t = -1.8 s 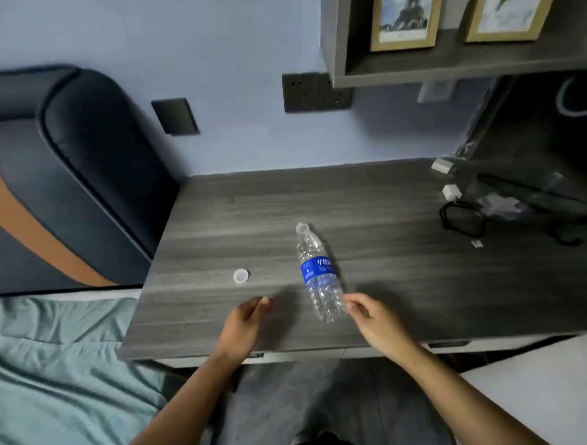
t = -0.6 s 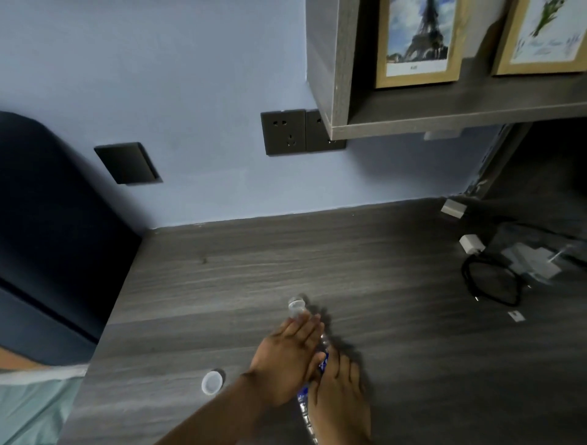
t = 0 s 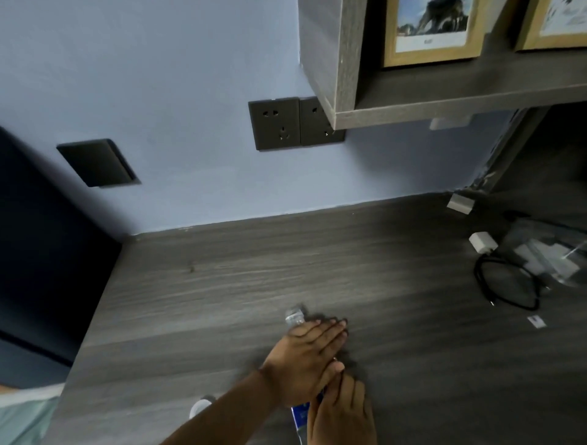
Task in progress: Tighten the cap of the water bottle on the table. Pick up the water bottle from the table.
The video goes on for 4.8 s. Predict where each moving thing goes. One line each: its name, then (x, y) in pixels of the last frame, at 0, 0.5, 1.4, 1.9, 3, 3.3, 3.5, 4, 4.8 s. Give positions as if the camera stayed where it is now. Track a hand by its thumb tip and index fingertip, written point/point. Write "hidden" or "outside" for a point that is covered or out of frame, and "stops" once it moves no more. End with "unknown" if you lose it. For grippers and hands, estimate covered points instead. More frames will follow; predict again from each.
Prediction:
clear plastic water bottle with blue label: (309, 399) (305, 403) (317, 411) (313, 430) outside outside outside outside outside
white bottle cap: (200, 407) (200, 407) (200, 407) (200, 407) (217, 417) (222, 403) (218, 422) outside outside
left hand: (340, 371)/(339, 347) (342, 365)/(345, 334) (343, 374)/(317, 378) (339, 381)/(306, 388) (233, 410)/(227, 420) (232, 423)/(230, 390) (226, 421)/(233, 412) (222, 438)/outside outside
right hand: (323, 373)/(334, 395) (315, 375)/(331, 384) (312, 393)/(328, 362) (305, 421)/(308, 419) outside outside/(330, 443) outside outside outside

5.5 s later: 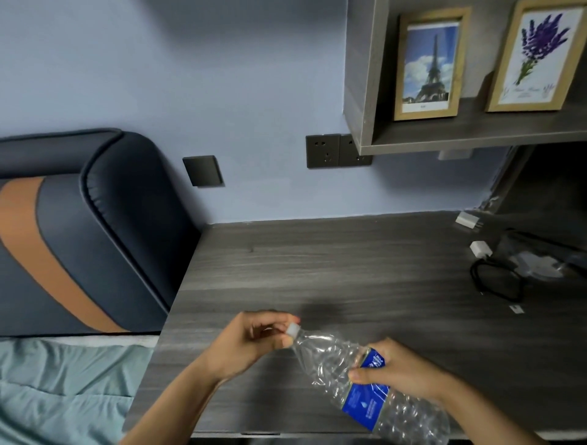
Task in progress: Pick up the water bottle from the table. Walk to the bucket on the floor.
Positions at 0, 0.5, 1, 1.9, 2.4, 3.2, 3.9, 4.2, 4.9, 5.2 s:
clear plastic water bottle with blue label: (368, 385) (365, 376) (367, 388) (366, 414) outside outside outside outside outside outside
white bottle cap: (293, 330) (288, 329) (290, 334) (292, 346) (296, 366) outside outside outside outside outside
left hand: (288, 340)/(298, 320) (289, 328)/(295, 328) (287, 338)/(295, 324) (293, 344)/(301, 342) (284, 382)/(291, 393) outside outside outside outside outside
right hand: (344, 375)/(352, 380) (344, 366)/(357, 372) (344, 377)/(349, 382) (373, 441)/(367, 417) outside outside outside outside unknown

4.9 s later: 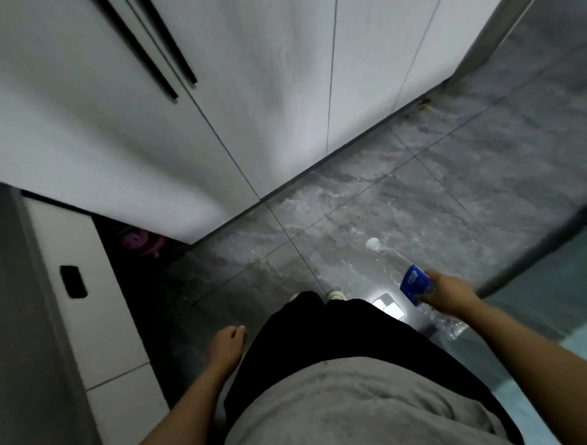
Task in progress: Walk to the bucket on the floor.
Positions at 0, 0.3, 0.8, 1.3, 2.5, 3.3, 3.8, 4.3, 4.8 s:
clear plastic water bottle with blue label: (415, 284) (432, 310) (440, 370) (509, 335) outside outside outside outside outside
white bottle cap: (372, 244) (400, 262) (438, 313) (517, 283) outside outside outside outside outside
left hand: (242, 328)/(246, 347) (244, 281)/(241, 297) (303, 216)/(298, 226) (341, 207)/(340, 213) (563, 85)/(581, 83) outside outside outside outside
right hand: (414, 298)/(420, 280) (430, 326)/(438, 315) (433, 384)/(443, 384) (502, 342)/(513, 346) outside outside outside outside outside

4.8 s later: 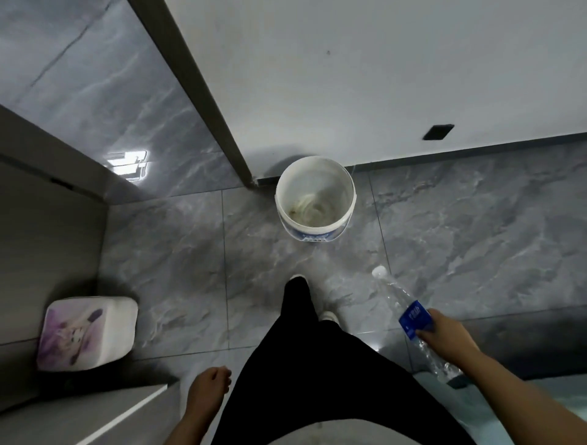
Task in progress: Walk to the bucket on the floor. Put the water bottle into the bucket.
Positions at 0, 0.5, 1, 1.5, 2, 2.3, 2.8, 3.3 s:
clear plastic water bottle with blue label: (415, 319) (398, 259) (358, 189) (327, 198) (320, 201) (314, 212) (310, 220) (310, 221)
white bottle cap: (380, 273) (369, 222) (337, 161) (312, 175) (309, 183) hidden hidden hidden
left hand: (225, 371)/(234, 382) (239, 240)/(246, 244) (274, 199)/(283, 201) (280, 187)/(277, 187) (281, 188)/(279, 190) (280, 188)/(278, 187) stops
right hand: (418, 335)/(422, 325) (397, 269)/(403, 266) (355, 192)/(361, 192) (328, 198)/(328, 197) (321, 199)/(323, 199) (315, 209)/(316, 208) (312, 219)/(315, 217) (312, 221)/(314, 222)

